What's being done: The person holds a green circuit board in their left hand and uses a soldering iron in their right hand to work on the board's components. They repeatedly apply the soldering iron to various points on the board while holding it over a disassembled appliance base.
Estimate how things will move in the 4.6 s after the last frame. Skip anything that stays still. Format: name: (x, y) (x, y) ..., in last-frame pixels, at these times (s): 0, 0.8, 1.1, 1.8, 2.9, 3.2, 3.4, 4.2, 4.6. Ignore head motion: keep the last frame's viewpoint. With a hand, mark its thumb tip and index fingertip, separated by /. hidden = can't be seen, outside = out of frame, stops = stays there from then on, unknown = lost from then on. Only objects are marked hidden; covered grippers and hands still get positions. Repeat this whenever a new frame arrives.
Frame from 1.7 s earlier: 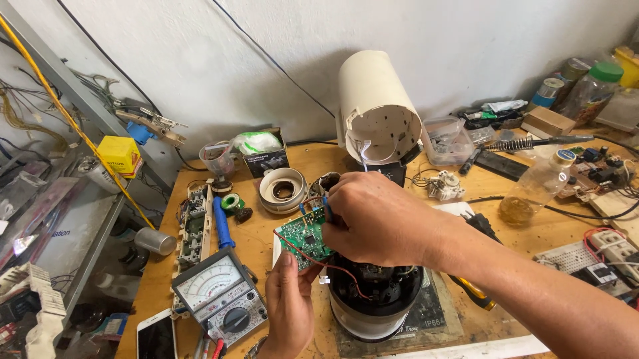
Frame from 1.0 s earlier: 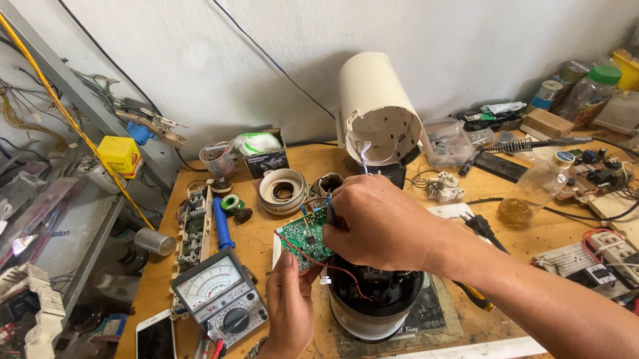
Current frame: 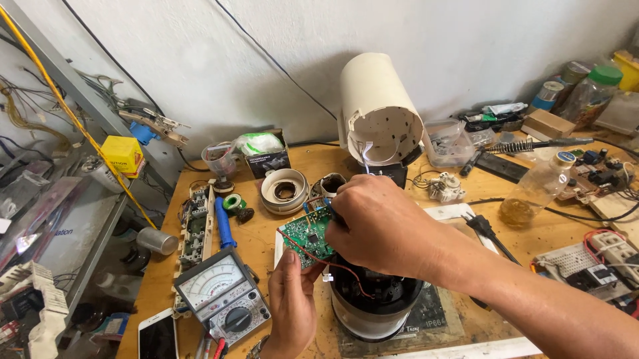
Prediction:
thin blue hand tool: (334, 214) (338, 223) (342, 231) (351, 227) (349, 233) stops
left hand: (290, 258)/(306, 255) (288, 251)/(326, 247) (291, 251)/(336, 250) (289, 250)/(325, 237) stops
right hand: (339, 223)/(362, 228) (333, 230)/(363, 247) (330, 229)/(357, 249) (324, 235)/(332, 239) (323, 238)/(331, 242) (322, 233)/(332, 240) (321, 239)/(329, 247) (326, 235)/(333, 244) (328, 232)/(335, 241)

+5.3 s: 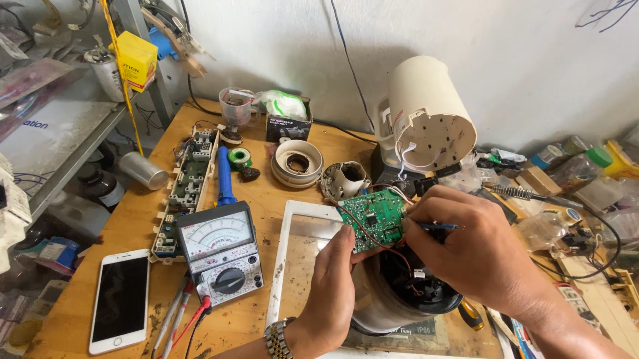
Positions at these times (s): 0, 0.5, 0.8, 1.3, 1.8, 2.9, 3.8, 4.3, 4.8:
green circuit board: (371, 219) (371, 219) (371, 218) (371, 219) (371, 219) (371, 220) (348, 212) hidden hidden
left hand: (345, 228)/(381, 224) (346, 226)/(383, 223) (346, 226)/(382, 224) (347, 227)/(384, 224) (346, 227)/(383, 227) (346, 228)/(383, 232) (327, 239)/(341, 245) unknown

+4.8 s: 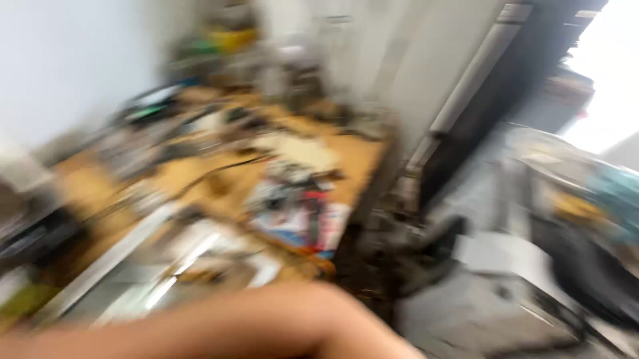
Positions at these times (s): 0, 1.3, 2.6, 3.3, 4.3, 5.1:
thin blue hand tool: hidden outside outside outside (185, 345) (185, 345)
white toothbrush with dark bristles: outside outside outside hidden (173, 277) (215, 253)
left hand: (111, 288)/(137, 277) outside outside outside outside outside

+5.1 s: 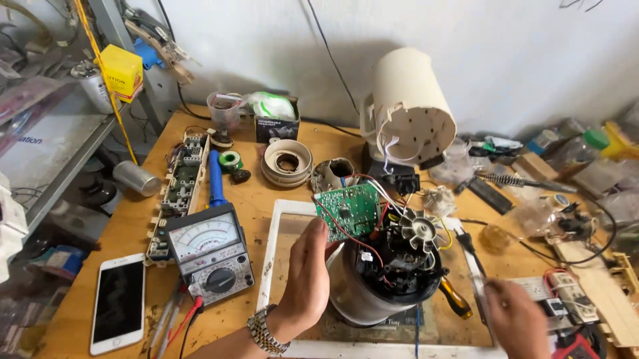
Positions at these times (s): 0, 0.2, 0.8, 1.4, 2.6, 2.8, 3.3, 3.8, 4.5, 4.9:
green circuit board: (346, 210) (346, 213) (339, 213) (339, 214) (353, 204) (337, 209) (332, 222) (363, 239) (351, 236) (337, 239)
white toothbrush with dark bristles: (481, 291) (534, 227) (406, 201) hidden (459, 279) (457, 286) stops
left hand: (319, 226)/(331, 232) (316, 228)/(321, 215) (307, 232)/(307, 222) (310, 224)/(335, 229) (323, 217)/(319, 246) (310, 229)/(311, 251) (309, 247)/(311, 271) (341, 271)/(358, 255) (326, 265)/(343, 278) (313, 269)/(327, 278)
right hand: (488, 291)/(489, 282) (547, 247)/(551, 228) (433, 185)/(429, 175) (439, 156)/(435, 149) (482, 294)/(483, 284) (461, 296)/(479, 278) (361, 314)/(421, 247) (374, 317)/(431, 254) (371, 317)/(427, 257) (366, 321)/(427, 265)

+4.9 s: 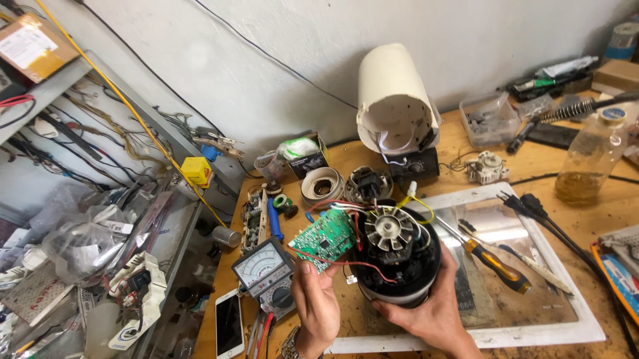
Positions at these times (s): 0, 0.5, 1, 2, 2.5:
left hand: (307, 268)/(325, 274) (308, 271)/(322, 277) (305, 270)/(325, 267) (305, 258)/(324, 256) (311, 265)/(311, 243)

